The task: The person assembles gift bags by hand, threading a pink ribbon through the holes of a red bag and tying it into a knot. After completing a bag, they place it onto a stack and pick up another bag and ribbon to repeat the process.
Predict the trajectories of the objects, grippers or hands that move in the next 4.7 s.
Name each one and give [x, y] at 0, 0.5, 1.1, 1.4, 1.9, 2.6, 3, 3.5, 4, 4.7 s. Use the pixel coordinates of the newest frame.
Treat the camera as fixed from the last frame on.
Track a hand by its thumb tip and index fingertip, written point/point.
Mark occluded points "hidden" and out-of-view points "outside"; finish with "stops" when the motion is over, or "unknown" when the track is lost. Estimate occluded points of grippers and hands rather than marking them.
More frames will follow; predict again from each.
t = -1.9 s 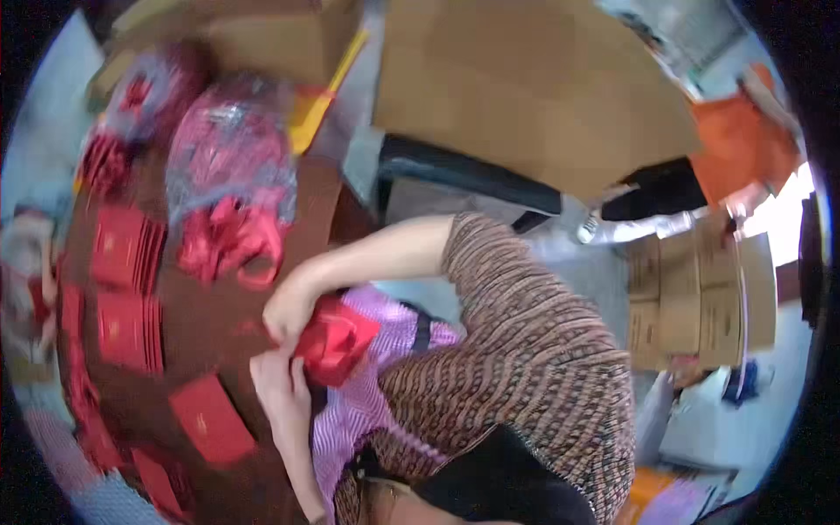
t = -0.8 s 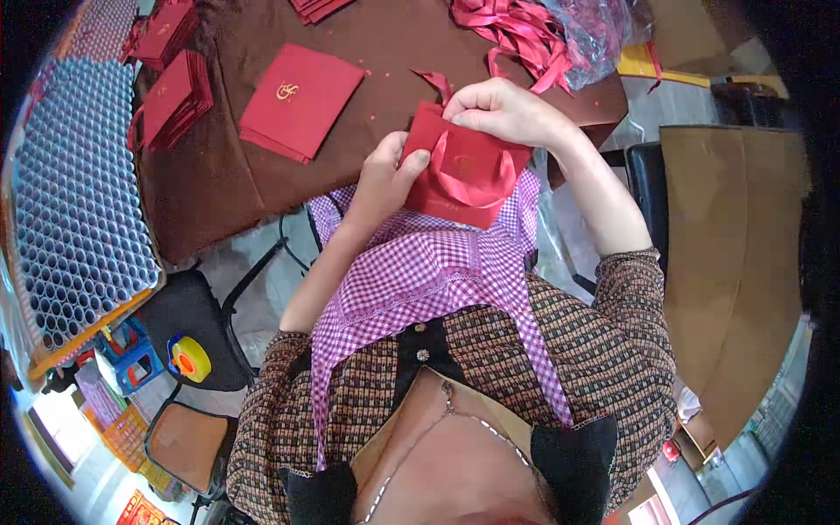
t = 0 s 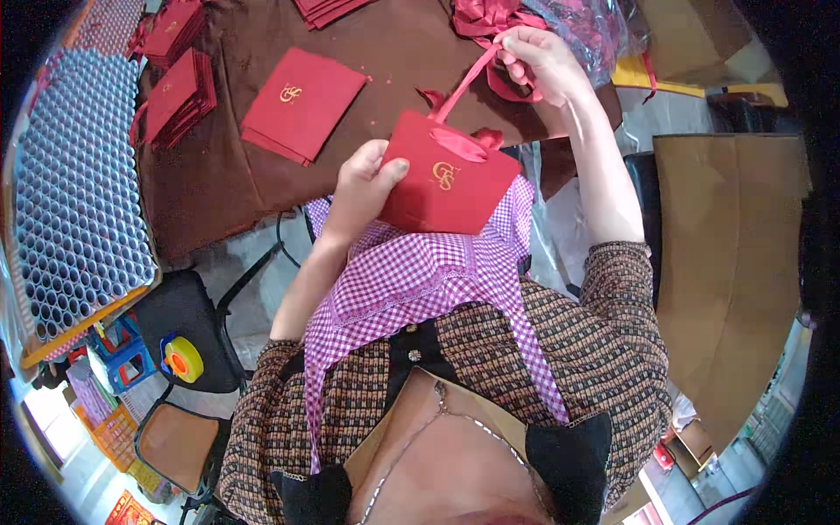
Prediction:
red gift bag with gold logo: [446, 176] [433, 154] [356, 91] outside outside outside stops
red gift bag with gold logo: [306, 102] [306, 102] [306, 102] [306, 102] [306, 102] [306, 102] [306, 102] [306, 102] [306, 102] [327, 103]
pink satin ribbon: [457, 102] [431, 95] [323, 54] outside outside outside outside outside hidden hidden
left hand: [403, 163]/[406, 153] [384, 159]/[383, 145] [316, 107]/[318, 91] outside outside outside outside outside outside [289, 91]/[267, 83]
right hand: [502, 41]/[492, 43] [463, 100]/[451, 111] [430, 157]/[378, 94] outside outside outside [367, 29]/[363, 26] [344, 21]/[342, 18] [350, 20]/[346, 11] [539, 101]/[533, 86]

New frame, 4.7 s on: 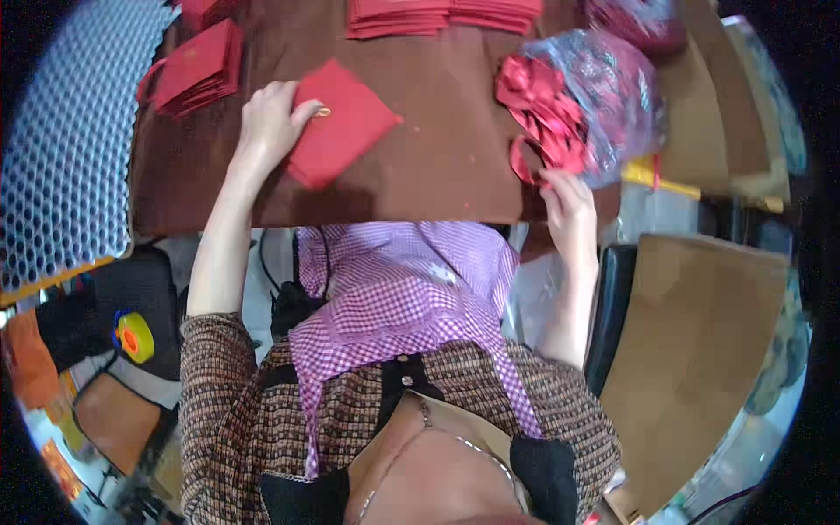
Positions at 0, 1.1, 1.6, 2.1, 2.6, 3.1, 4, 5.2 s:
red gift bag with gold logo: [341, 121] [343, 123] [367, 124] [429, 157] [432, 184] [431, 186] [438, 196] [433, 202]
pink satin ribbon: [520, 163] [442, 182] [457, 188] [544, 150] [527, 197] [527, 199] [531, 200] [533, 208]
left hand: [313, 103]/[293, 86] [329, 97]/[304, 79] [341, 94]/[337, 80] [395, 137]/[398, 113] [420, 153]/[415, 126] [417, 154]/[414, 129] [422, 157]/[424, 132] [423, 165]/[421, 138]
right hand: [550, 189]/[549, 174] [519, 171]/[521, 162] [506, 121]/[508, 122] [553, 112]/[553, 103] [443, 145]/[446, 139] [440, 146]/[448, 146] [442, 152]/[449, 151] [447, 161]/[451, 159]

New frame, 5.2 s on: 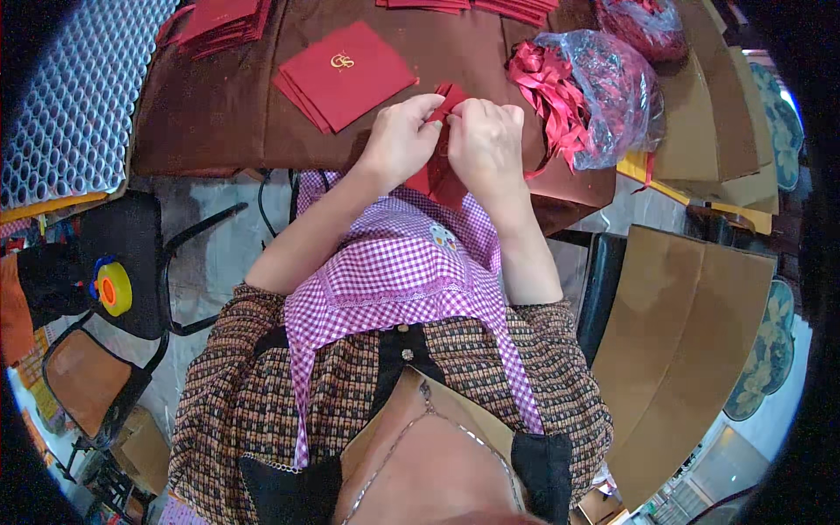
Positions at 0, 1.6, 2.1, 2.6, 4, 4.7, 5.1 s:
red gift bag with gold logo: [440, 157] [439, 173] [440, 175] [445, 177] [455, 154] [447, 140] [450, 142]
pink satin ribbon: [534, 172] [481, 175] [481, 177] [449, 130] [451, 118] [465, 125] [478, 116]
left hand: [433, 123]/[432, 99] [434, 135]/[436, 129] [435, 140]/[437, 134] [385, 104]/[390, 108] [420, 143]/[414, 140] [392, 146]/[392, 123] [398, 141]/[399, 120]
right hand: [457, 118]/[461, 117] [464, 133]/[458, 124] [461, 136]/[457, 130] [477, 136]/[475, 131] [497, 100]/[497, 93] [541, 168]/[542, 157] [560, 160]/[558, 153]

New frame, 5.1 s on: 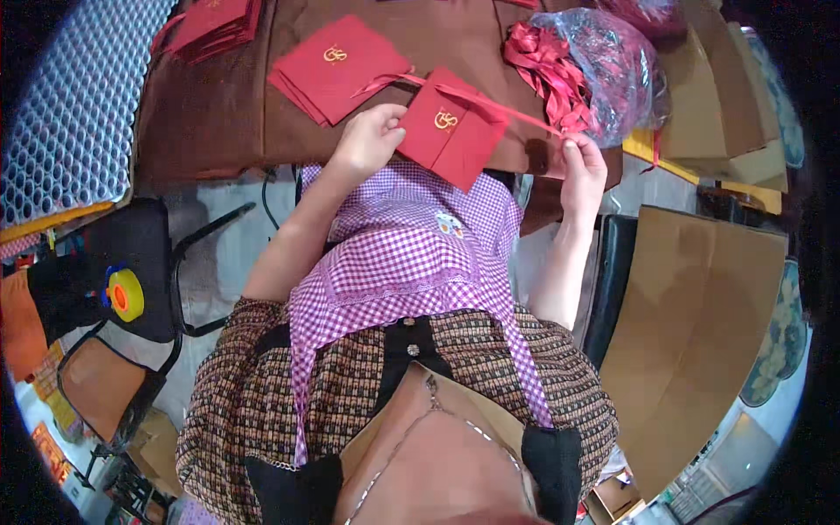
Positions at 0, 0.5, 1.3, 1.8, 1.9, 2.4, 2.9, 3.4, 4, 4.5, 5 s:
red gift bag with gold logo: [453, 129] [457, 132] [454, 114] [451, 111] [451, 111] [456, 106] [443, 140] [445, 159] [447, 166] stops
pink satin ribbon: [479, 101] [481, 93] [461, 87] [457, 85] [457, 84] [441, 81] [440, 83] [441, 108] [442, 115] [443, 115] [426, 122]
left hand: [400, 130]/[400, 110] [406, 138]/[402, 116] [411, 132]/[408, 111] [412, 131]/[409, 109] [413, 131]/[410, 109] [419, 138]/[430, 125] [418, 138]/[425, 119] [419, 142]/[429, 133] [422, 156]/[425, 152] [423, 153]/[424, 150] [362, 89]/[374, 85]
right hand: [564, 142]/[562, 135] [592, 105]/[577, 90] [442, 137]/[441, 127] [435, 133]/[440, 128] [435, 133]/[440, 129] [437, 138]/[447, 139] [456, 132]/[453, 104] [454, 140]/[450, 132] [452, 147]/[451, 141] [456, 155]/[452, 151] [472, 147]/[469, 142]

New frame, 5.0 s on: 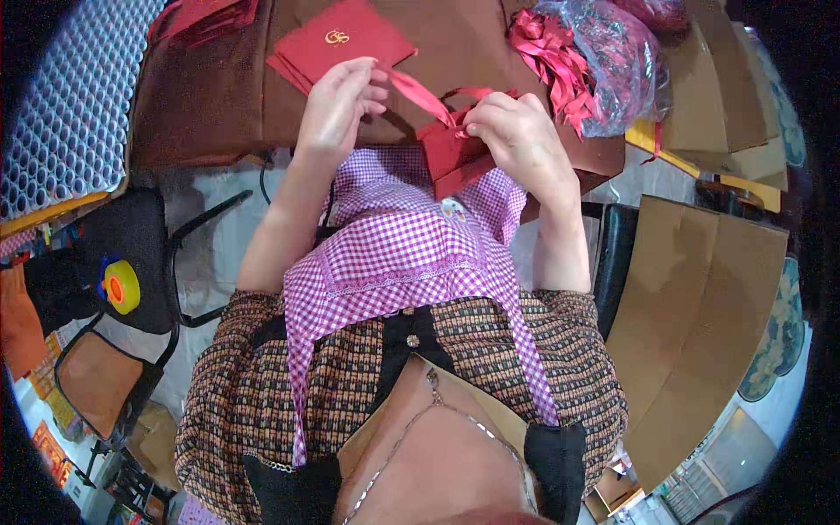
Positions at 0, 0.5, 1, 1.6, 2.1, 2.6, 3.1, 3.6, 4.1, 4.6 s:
red gift bag with gold logo: [459, 152] [454, 161] [449, 161] [425, 136] [442, 109] [427, 115] [435, 129] [434, 132] stops
pink satin ribbon: [433, 105] [464, 141] [460, 133] [422, 84] [385, 59] [374, 74] [322, 127] [323, 119] [324, 125] [328, 125]
pink satin ribbon: hidden hidden hidden hidden hidden [558, 91] [526, 40] [505, 88] [501, 49] [531, 103]
left hand: [367, 71]/[379, 68] [445, 144]/[456, 144] [430, 134]/[444, 135] [400, 93]/[416, 82] [385, 80]/[382, 70] [385, 98]/[377, 95] [400, 107]/[391, 94] [398, 109]/[392, 93] [406, 111]/[407, 96] [409, 111]/[415, 97]
right hand: [480, 132]/[478, 127] [464, 109]/[466, 102] [494, 102]/[496, 117] [469, 156]/[468, 114] [477, 149]/[451, 121] [561, 62]/[567, 62] [537, 53]/[537, 50] [525, 63]/[537, 75] [505, 59]/[506, 52] [443, 109]/[442, 101]

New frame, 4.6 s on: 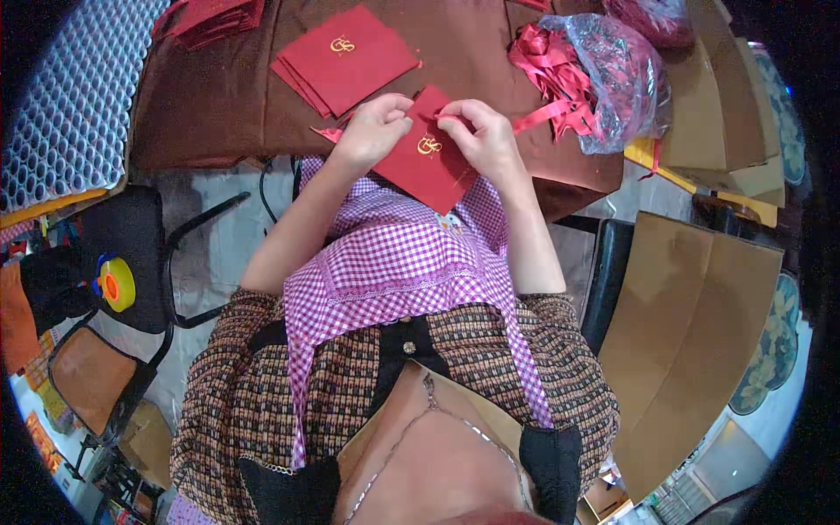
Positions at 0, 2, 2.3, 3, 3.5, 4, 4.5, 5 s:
red gift bag with gold logo: [433, 150] [425, 153] [424, 156] [424, 155] [420, 159] [435, 162] [446, 155] [441, 165]
pink satin ribbon: [329, 134] [332, 132] [330, 143] [329, 154] [336, 157] [382, 169] [399, 103] [393, 108]
pink satin ribbon: [532, 119] [516, 122] [514, 123] [513, 123] [509, 121] [510, 116] [463, 145] [456, 149]
left hand: [411, 122]/[417, 109] [413, 125]/[418, 107] [416, 118]/[418, 111] [412, 124]/[410, 107] [411, 126]/[406, 109] [408, 123]/[417, 114] [423, 126]/[428, 116] [424, 136]/[424, 129]
right hand: [445, 122]/[444, 114] [435, 121]/[439, 120] [430, 127]/[438, 123] [429, 127]/[439, 128] [421, 129]/[432, 133] [430, 126]/[440, 122] [470, 100]/[462, 89] [451, 127]/[448, 122]

